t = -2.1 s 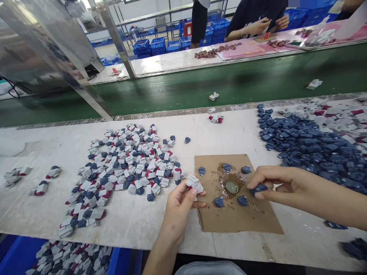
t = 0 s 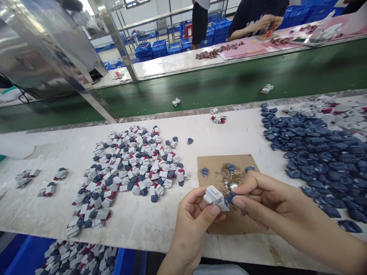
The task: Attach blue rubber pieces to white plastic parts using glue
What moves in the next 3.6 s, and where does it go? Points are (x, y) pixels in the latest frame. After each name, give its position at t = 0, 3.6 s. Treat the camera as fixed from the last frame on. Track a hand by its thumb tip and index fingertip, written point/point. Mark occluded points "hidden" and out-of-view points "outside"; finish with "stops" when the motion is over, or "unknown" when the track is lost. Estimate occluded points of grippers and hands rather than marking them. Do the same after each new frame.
white plastic part: (176, 102) (168, 207)
left hand: (220, 203)/(212, 189) (178, 210)/(172, 202)
right hand: (230, 199)/(233, 203) (239, 186)/(234, 179)

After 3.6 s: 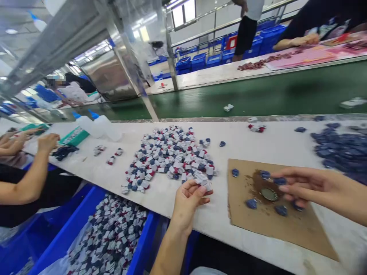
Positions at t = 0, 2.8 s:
white plastic part: (228, 108) (195, 108)
left hand: (210, 186)/(203, 184) (198, 111)/(194, 112)

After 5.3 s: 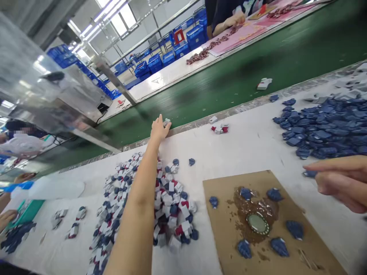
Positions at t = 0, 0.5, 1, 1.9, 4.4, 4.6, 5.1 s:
white plastic part: (167, 122) (153, 139) (154, 197) (180, 218) (224, 238) (230, 240) (240, 263)
blue rubber piece: hidden hidden hidden (251, 146) (254, 227) (259, 244) outside
left hand: (169, 123)/(162, 117) (152, 133)/(155, 134) (166, 194)/(163, 184) (181, 235)/(182, 214) outside/(220, 253) outside/(226, 254) outside

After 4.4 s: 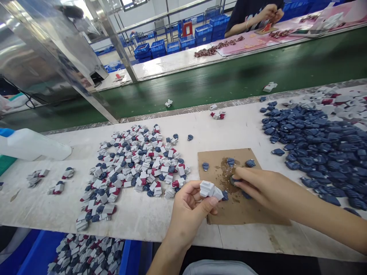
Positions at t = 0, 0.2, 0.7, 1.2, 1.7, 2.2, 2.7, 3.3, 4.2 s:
white plastic part: (210, 190) (214, 192) (219, 205) (216, 207) (216, 197) hidden hidden hidden hidden
white plastic part: (169, 103) (169, 103) (169, 103) (169, 103) (169, 103) (169, 103) (135, 94) (174, 174) (214, 200)
blue rubber piece: (235, 180) (240, 181) (234, 200) (227, 202) (228, 197) hidden hidden hidden hidden
blue rubber piece: hidden hidden hidden hidden hidden hidden hidden (266, 118) (240, 180)
left hand: (220, 194)/(212, 188) (224, 197)/(216, 189) (231, 214)/(222, 199) (222, 209)/(219, 201) (229, 205)/(217, 198) (142, 141)/(131, 125) (135, 104)/(132, 106) (177, 174)/(177, 174) (226, 204)/(215, 196)
right hand: (237, 181)/(246, 188) (240, 187)/(242, 188) (233, 203)/(236, 209) (226, 205)/(239, 219) (202, 147)/(193, 172) unknown

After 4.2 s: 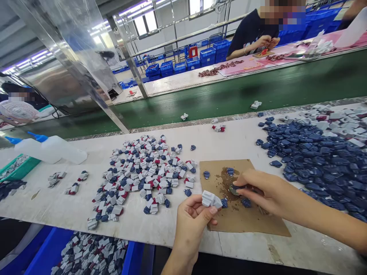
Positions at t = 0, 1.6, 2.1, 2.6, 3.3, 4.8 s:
white plastic part: (184, 116) (184, 116) (157, 115) (170, 149) (213, 200) hidden
blue rubber piece: hidden hidden hidden (252, 142) (233, 189) hidden
left hand: (222, 205)/(213, 199) (163, 169)/(154, 155) (158, 119)/(154, 117) (165, 154)/(164, 155) (224, 205)/(215, 200) (168, 151)/(165, 139)

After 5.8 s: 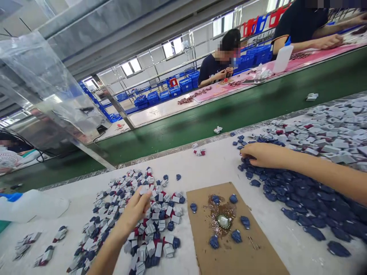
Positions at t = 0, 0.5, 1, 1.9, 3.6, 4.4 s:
white plastic part: (160, 176) (182, 233) (189, 231) (209, 244) hidden hidden
white plastic part: (218, 130) (218, 130) (218, 130) (218, 130) (162, 146) (195, 245)
blue rubber piece: (245, 158) (240, 178) (233, 194) (210, 249) hidden hidden
blue rubber piece: hidden hidden hidden hidden (245, 157) (246, 188)
right hand: (253, 157)/(246, 161) (238, 182)/(232, 180) (232, 204)/(225, 202) (207, 244)/(221, 256) (242, 160)/(241, 161) (247, 190)/(244, 191)

